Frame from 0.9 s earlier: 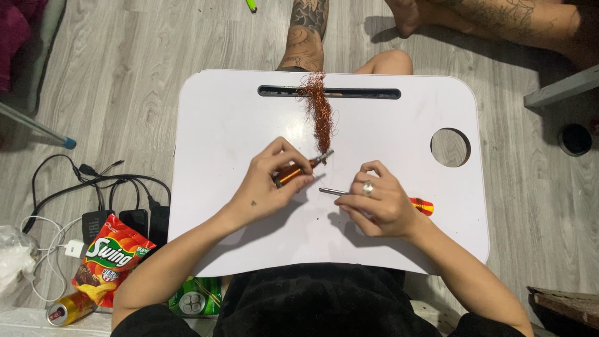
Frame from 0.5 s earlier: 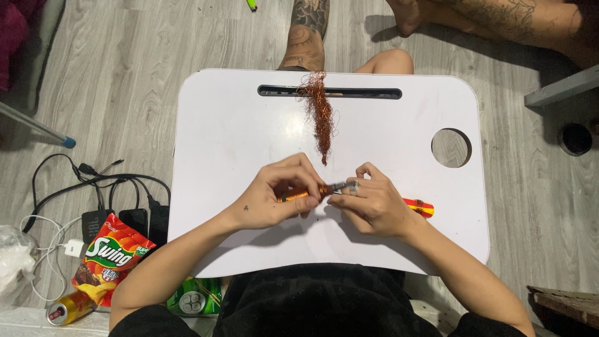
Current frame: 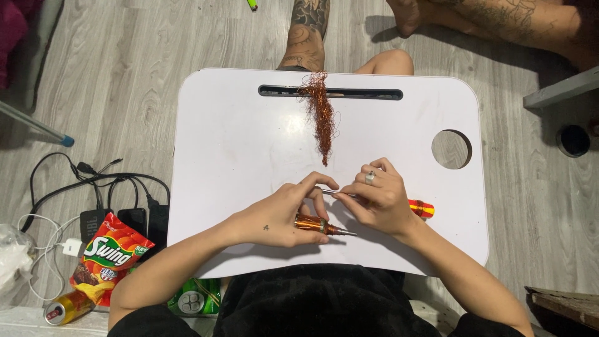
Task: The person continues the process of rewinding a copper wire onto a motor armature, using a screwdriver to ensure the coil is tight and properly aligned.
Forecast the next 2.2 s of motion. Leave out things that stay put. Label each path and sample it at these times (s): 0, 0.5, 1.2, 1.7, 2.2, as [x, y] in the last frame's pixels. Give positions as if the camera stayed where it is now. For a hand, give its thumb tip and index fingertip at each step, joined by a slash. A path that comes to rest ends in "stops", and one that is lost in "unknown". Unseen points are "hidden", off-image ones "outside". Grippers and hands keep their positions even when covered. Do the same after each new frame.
copper-wound motor armature: [316, 225] [310, 213] [295, 169] [317, 231] [314, 227]
left hand: [328, 244]/[337, 191] [322, 225]/[324, 217] [311, 174]/[310, 165] [328, 249]/[341, 186] [326, 244]/[333, 218]
right hand: [335, 193]/[341, 197] [336, 196]/[343, 203] [336, 205]/[329, 209] [335, 188]/[342, 193] [337, 184]/[362, 196]

